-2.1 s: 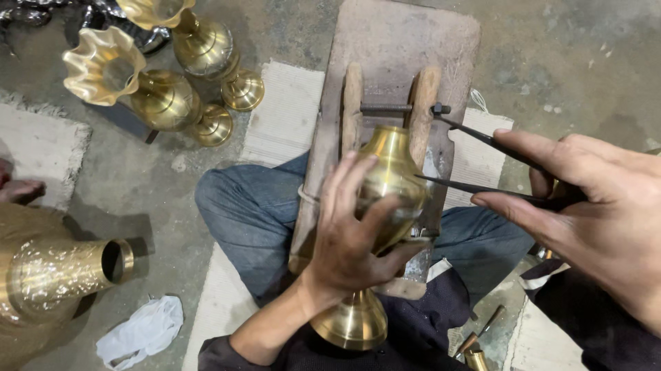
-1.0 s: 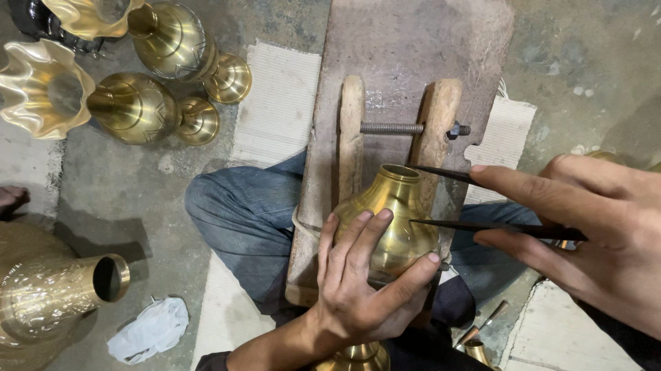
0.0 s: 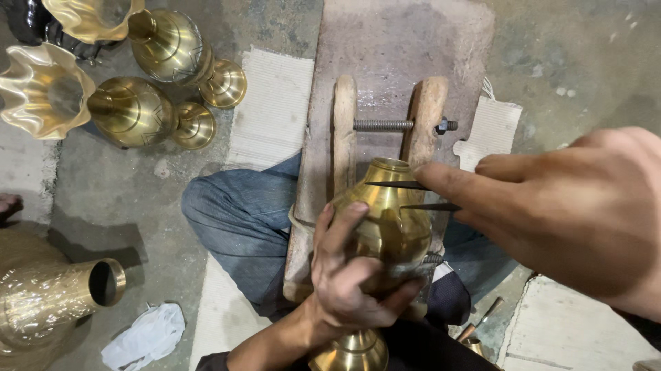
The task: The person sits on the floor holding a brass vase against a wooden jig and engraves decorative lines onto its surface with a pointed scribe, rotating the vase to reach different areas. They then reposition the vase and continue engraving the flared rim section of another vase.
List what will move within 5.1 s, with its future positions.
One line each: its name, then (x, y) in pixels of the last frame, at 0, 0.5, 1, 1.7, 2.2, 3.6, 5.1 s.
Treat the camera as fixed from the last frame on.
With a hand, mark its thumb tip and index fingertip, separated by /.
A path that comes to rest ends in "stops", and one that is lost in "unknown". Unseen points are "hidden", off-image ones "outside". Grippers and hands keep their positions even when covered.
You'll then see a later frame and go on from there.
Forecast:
plain brass vase with narrow neck: (379, 241) (377, 252) (382, 253) (383, 249) (382, 248) (375, 266) (375, 258)
black metal divider scribe: (439, 198) (448, 237) (447, 227) (452, 225) (449, 222) (506, 274) (462, 340)
left hand: (424, 282)/(378, 251) (418, 298)/(334, 235) (422, 290)/(347, 220) (420, 281)/(358, 216) (415, 280)/(360, 215) (403, 318)/(342, 254) outside/(428, 360)
right hand: (457, 217)/(423, 174) (467, 272)/(422, 240) (487, 248)/(443, 233) (471, 253)/(444, 224) (475, 261)/(437, 228) (529, 280)/(510, 275) (461, 313)/(464, 297)

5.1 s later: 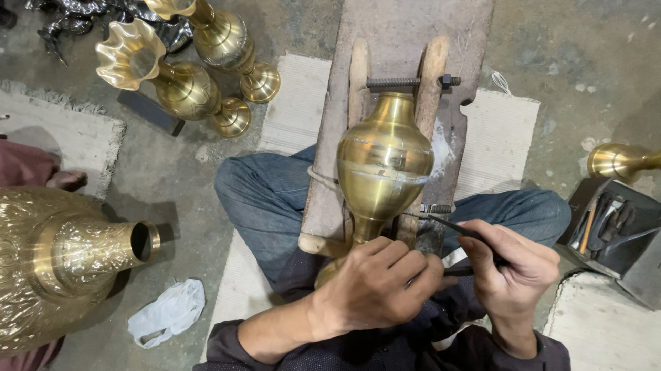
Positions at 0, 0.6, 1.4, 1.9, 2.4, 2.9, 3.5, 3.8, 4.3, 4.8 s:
black metal divider scribe: (465, 251) (465, 253) (495, 244) (506, 103) (488, 93) (477, 94) (465, 101) (463, 102) (457, 102) (446, 105)
left hand: (450, 285)/(429, 265) (449, 288)/(431, 266) (434, 260)/(410, 209) (413, 215)/(361, 137) (414, 211)/(359, 137) (412, 215)/(359, 139) (411, 219)/(360, 140) (412, 219)/(359, 140) stops
right hand: (465, 231)/(469, 220) (463, 235)/(467, 226) (490, 216)/(499, 185) (481, 134)/(495, 68) (470, 130)/(462, 70) (464, 130)/(448, 69) (467, 135)/(430, 74) (469, 136)/(430, 80) (465, 132)/(422, 78) (466, 127)/(417, 92)

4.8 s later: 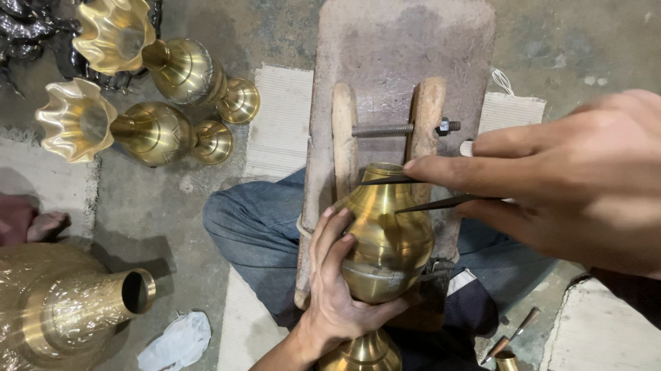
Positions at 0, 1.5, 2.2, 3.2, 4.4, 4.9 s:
plain brass vase with narrow neck: (380, 256) (385, 277) (388, 294) (386, 294) (381, 288) (382, 287)
black metal divider scribe: (449, 192) (450, 233) (443, 242) (429, 237) (420, 238) (419, 237)
left hand: (412, 297)/(346, 236) (418, 298)/(349, 238) (409, 298)/(416, 194) (415, 291)/(432, 214) (398, 262)/(432, 199) (399, 260)/(431, 199)
right hand: (474, 220)/(414, 174) (491, 255)/(455, 234) (474, 255)/(498, 244) (474, 257)/(504, 253) (470, 249)/(503, 256) (479, 245)/(509, 260)

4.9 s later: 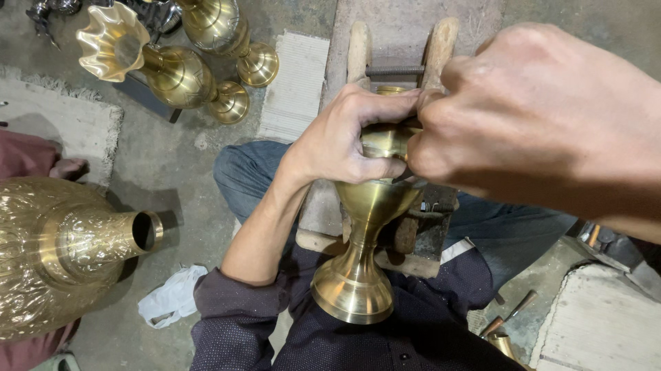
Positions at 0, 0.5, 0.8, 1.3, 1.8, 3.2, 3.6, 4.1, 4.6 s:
plain brass vase with narrow neck: (378, 185) (379, 185) (379, 185) (378, 187) (377, 187) (378, 185) (379, 185) (396, 170) (375, 163)
black metal divider scribe: (416, 130) (417, 130) (418, 130) (414, 131) (414, 134) (540, 131) (584, 179) (643, 232) (647, 198)
left hand: (396, 167)/(431, 104) (396, 166)/(429, 107) (397, 167)/(432, 104) (398, 167)/(432, 106) (397, 166)/(430, 103) (368, 191)/(329, 147) (376, 250)/(339, 158) (342, 215)/(385, 111) (305, 180)/(352, 112)
right hand: (471, 136)/(498, 144) (472, 134)/(495, 141) (469, 131)/(492, 137) (466, 137)/(493, 144) (453, 139)/(500, 146) (559, 126)/(538, 120) (577, 201)/(591, 184) (636, 250)/outside outside

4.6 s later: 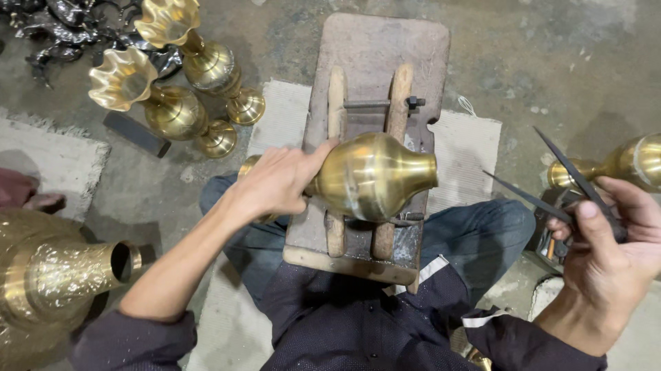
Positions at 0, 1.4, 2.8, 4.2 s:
plain brass vase with narrow neck: (353, 179) (539, 109) (490, 161) (510, 165)
black metal divider scribe: (568, 196) (630, 276) (602, 221) (572, 183)
left hand: (292, 196)/(332, 136) (550, 151)/(534, 124) (487, 181)/(492, 161) (492, 195)/(525, 136)
right hand: (588, 209)/(601, 200) outside/(653, 273) (633, 222)/(620, 215) (590, 176)/(584, 183)

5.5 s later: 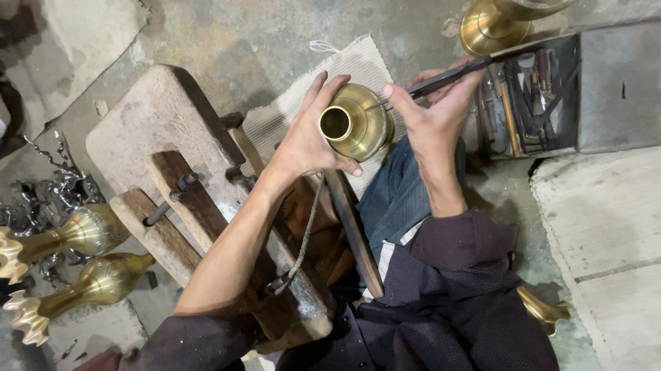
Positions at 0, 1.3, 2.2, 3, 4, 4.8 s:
black metal divider scribe: (434, 82) (437, 92) (439, 98) (439, 101) (439, 104) (435, 106)
left hand: (360, 174)/(347, 76) (375, 157)/(328, 82) (377, 160)/(319, 90) (378, 167)/(316, 93) (380, 162)/(314, 99) (378, 161)/(313, 97)
right hand: (390, 86)/(461, 49) (393, 94)/(461, 65) (394, 97)/(459, 71) (395, 99)/(456, 77) (394, 99)/(453, 80) (394, 102)/(455, 82)

